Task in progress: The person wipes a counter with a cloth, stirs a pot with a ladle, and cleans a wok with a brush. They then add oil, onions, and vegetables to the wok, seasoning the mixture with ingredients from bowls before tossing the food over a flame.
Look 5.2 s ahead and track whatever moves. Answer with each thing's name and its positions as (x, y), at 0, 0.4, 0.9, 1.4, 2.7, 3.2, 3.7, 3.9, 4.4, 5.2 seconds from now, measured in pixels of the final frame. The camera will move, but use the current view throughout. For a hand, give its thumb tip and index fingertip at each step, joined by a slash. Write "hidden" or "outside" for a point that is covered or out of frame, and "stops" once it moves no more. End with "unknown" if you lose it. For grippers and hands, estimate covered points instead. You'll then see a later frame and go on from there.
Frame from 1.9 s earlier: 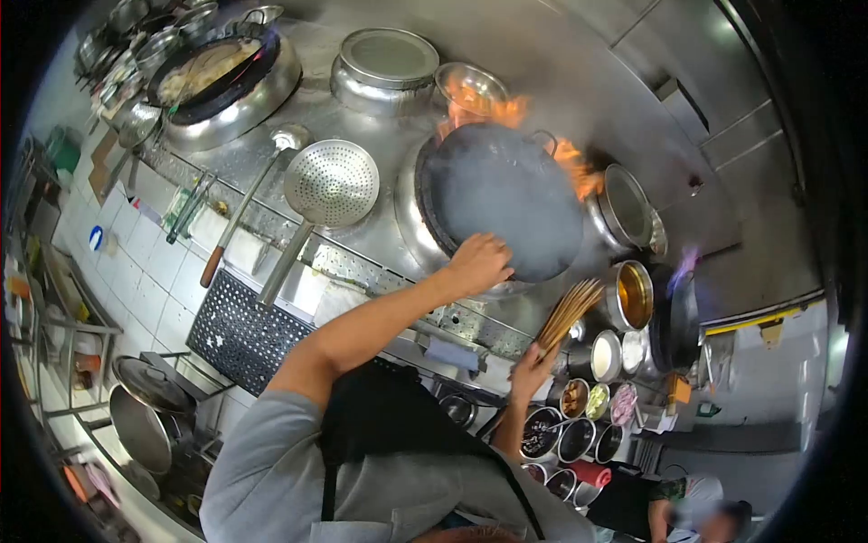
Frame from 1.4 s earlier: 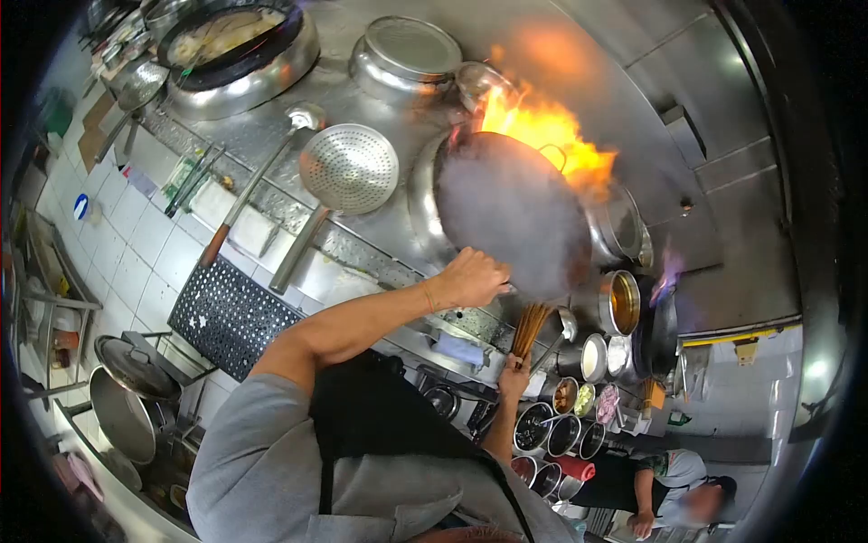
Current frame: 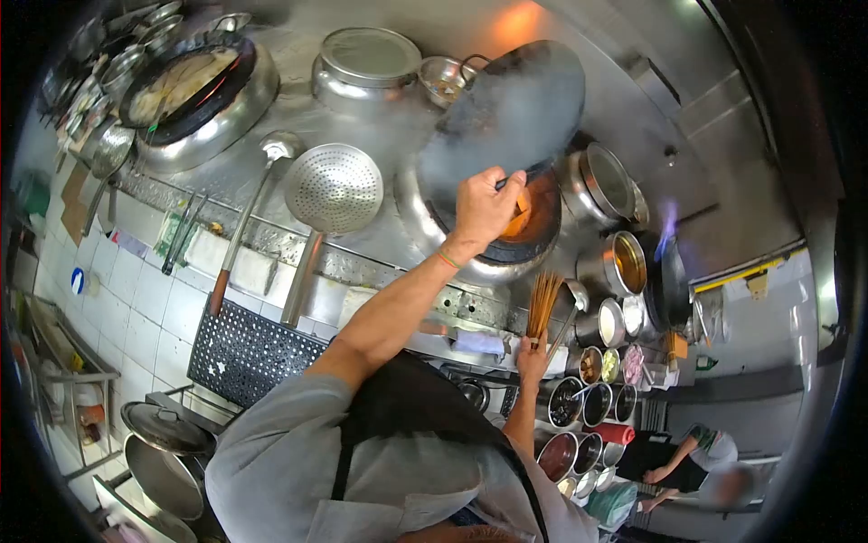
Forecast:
black wok: (505, 122) (520, 200) (522, 188) (516, 187) (518, 192) (508, 187) (520, 197) (516, 187) (506, 217) (530, 196)
bamboo wok brush: (541, 310) (607, 271) (509, 184) (515, 180) (533, 207) (550, 304) (541, 318) stops
long steel ladle with wooden handle: (559, 337) (559, 337) (559, 337) (559, 337) (559, 337) (559, 336) (560, 336) (558, 344) (563, 347) (636, 306)
left hand: (522, 177)/(501, 193) (518, 279)/(502, 275) (519, 263)/(506, 259) (521, 261)/(508, 259) (520, 262)/(508, 259) (527, 262)/(509, 260) (564, 268)/(555, 265) (515, 267)/(507, 264) (554, 276)/(537, 271) (514, 252)/(494, 251)
right hand: (528, 338)/(547, 329) (590, 297)/(587, 288) (522, 204)/(527, 191) (515, 205)/(517, 193) (547, 221)/(546, 217) (543, 326)/(552, 318) (534, 373)/(545, 360) (525, 384)/(545, 368) (533, 377)/(544, 373) (620, 314)/(616, 317)

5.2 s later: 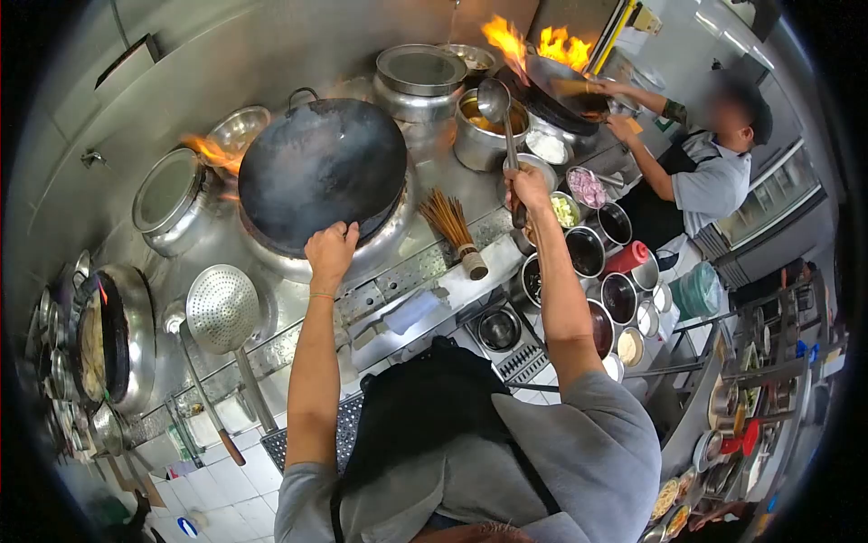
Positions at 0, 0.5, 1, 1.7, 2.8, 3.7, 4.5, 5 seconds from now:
black wok: (323, 172) (333, 167) (313, 173) (305, 178) (341, 166) (348, 165) (332, 167) (309, 193)
long steel ladle with wooden handle: (509, 152) (535, 136) (448, 173) (447, 189) (488, 256) stops
handful of sliced red onion: hidden hidden hidden hidden hidden (574, 191) (568, 155) (334, 196)
left hand: (355, 225)/(343, 239) (353, 225)/(340, 243) (354, 226)/(347, 238) (365, 230)/(352, 238) (357, 226)/(344, 241) (352, 227)/(338, 244) (361, 226)/(349, 236) (372, 247)/(362, 258)
right hand: (506, 171)/(507, 176) (543, 157)/(543, 164) (501, 193)/(475, 192) (499, 230)/(470, 222) (526, 277)/(521, 267) (580, 187)/(575, 180) (562, 150)/(557, 147) (351, 156)/(344, 152)

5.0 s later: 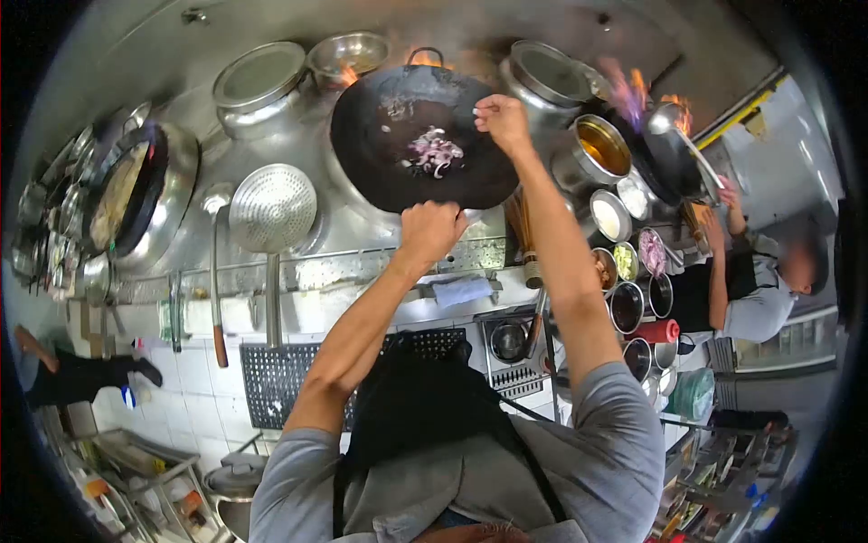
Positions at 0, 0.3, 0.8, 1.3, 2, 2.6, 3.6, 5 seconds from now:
black wok: (426, 138) (429, 129) (453, 146) (499, 220) (517, 258) (510, 261) (469, 195) (468, 222)
steel bowl for sliced meat and seafood: outside outside outside outside outside outside (604, 426) (631, 475)
left hand: (464, 216)/(448, 223) (446, 198)/(439, 200) (431, 166)/(417, 159) (481, 241)/(464, 242) (515, 271)/(503, 267) (507, 269)/(498, 259) (449, 256)/(448, 249) (449, 267)/(426, 262)
right hand: (473, 124)/(468, 117) (505, 180)/(502, 173) (518, 450)/(520, 445) outside outside outside (592, 446)/(601, 433) (613, 483)/(620, 482)

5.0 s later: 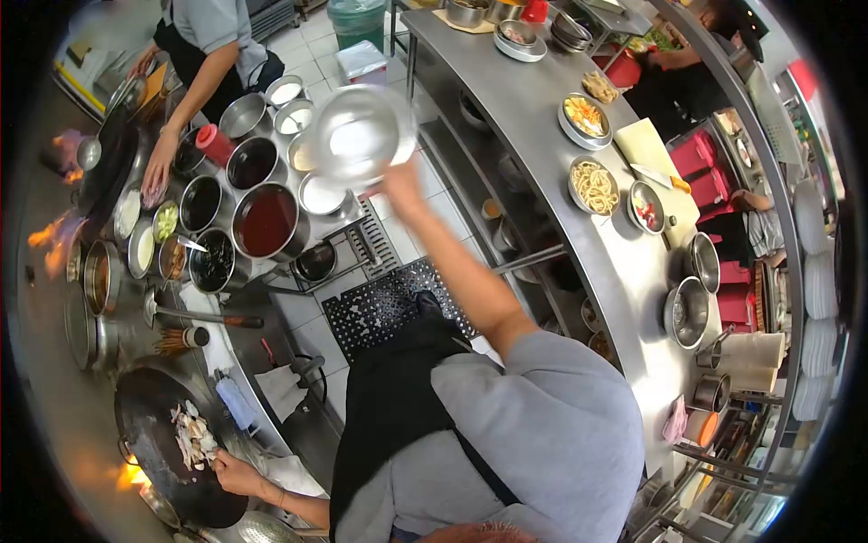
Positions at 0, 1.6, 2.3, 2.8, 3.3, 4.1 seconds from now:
black wok: (179, 445) (166, 447) (160, 471) (191, 493) (186, 485) (171, 453)
steel bowl for sliced meat and seafood: (359, 136) (520, 96) hidden hidden hidden hidden
steel bowl for cabbage and carrots: (586, 117) (575, 109) (229, 270) (147, 458) (151, 441) (531, 91)
left hand: (213, 449)/(224, 456) (194, 455)/(198, 461) (186, 446)/(196, 448) (217, 465)/(231, 469) (220, 474)/(231, 479) (215, 459)/(222, 463)
right hand: (378, 157)/(383, 138) (573, 138)/(573, 135) (254, 292)/(238, 281) (142, 437)/(118, 434) (148, 411)/(124, 409) (526, 103)/(527, 100)

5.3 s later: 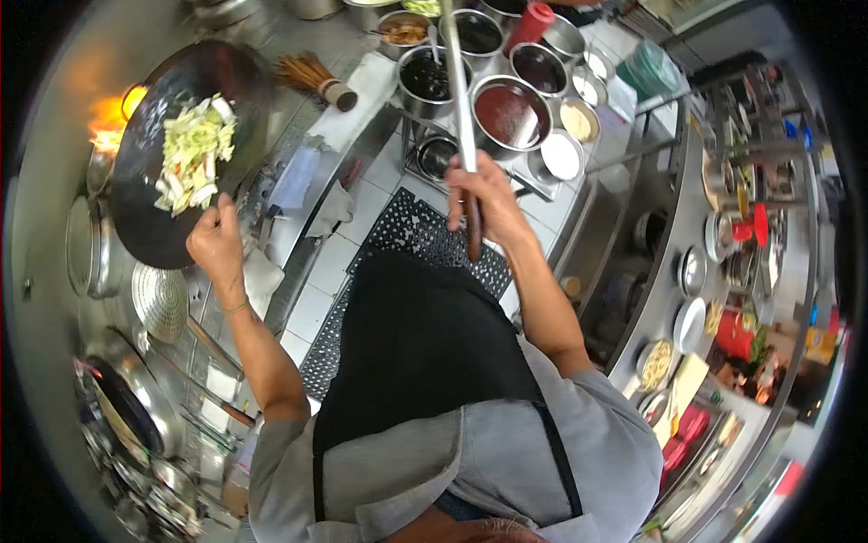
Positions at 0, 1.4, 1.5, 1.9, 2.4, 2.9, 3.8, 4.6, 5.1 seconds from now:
black wok: (190, 152) (180, 154) (181, 152) (185, 150) (185, 146) (178, 138) (166, 126) (167, 130) (163, 139)
long steel ladle with wooden handle: (460, 102) (419, 80) (378, 75) (510, 91) (500, 95) (520, 77) (235, 65) (262, 46) (234, 82)
left hand: (224, 196)/(224, 224) (218, 190)/(214, 220) (217, 188)/(214, 216) (223, 198)/(220, 223) (212, 191)/(207, 220) (186, 169)/(186, 191) unknown
right hand: (455, 172)/(454, 163) (432, 172)/(436, 133) (389, 166)/(393, 122) (501, 138)/(507, 113) (495, 126)/(491, 119) (520, 107)/(522, 115) (229, 78)/(224, 72) (319, 23)/(273, 20) (252, 71)/(225, 70)

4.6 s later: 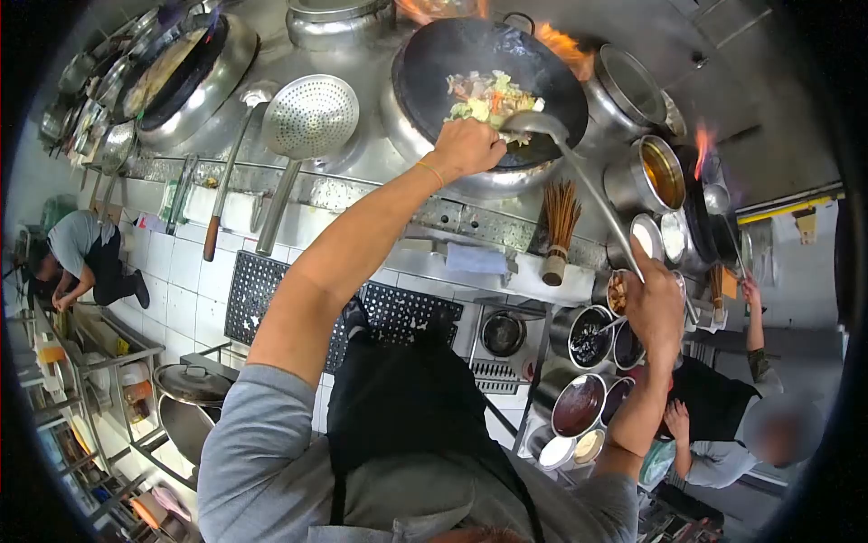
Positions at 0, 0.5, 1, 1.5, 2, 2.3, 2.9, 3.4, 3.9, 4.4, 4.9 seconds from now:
black wok: (491, 92) (489, 99) (488, 104) (483, 114) (493, 95) (489, 90) (480, 84) stops
long steel ladle with wooden handle: (599, 201) (558, 176) (562, 193) (564, 159) (549, 152) (580, 137) (554, 160) (503, 157) (203, 347) (195, 435) (200, 431)
left hand: (501, 143)/(486, 149) (513, 141)/(496, 146) (497, 169)/(480, 168) (487, 188)/(469, 191) (498, 154)/(482, 160) (490, 152)/(471, 162) (360, 446)/(355, 442) (403, 444)/(397, 441) (268, 501)/(260, 497) (265, 528)/(257, 526) (264, 530)/(256, 526)
right hand: (635, 279)/(636, 236) (586, 219)/(583, 185) (599, 258)/(600, 225) (585, 221)/(590, 191) (579, 206)/(579, 177) (589, 218)/(602, 189) (540, 225)/(552, 207) (497, 224)/(510, 186) (270, 387)/(265, 374) (213, 437)/(217, 436) (216, 433)/(221, 431)

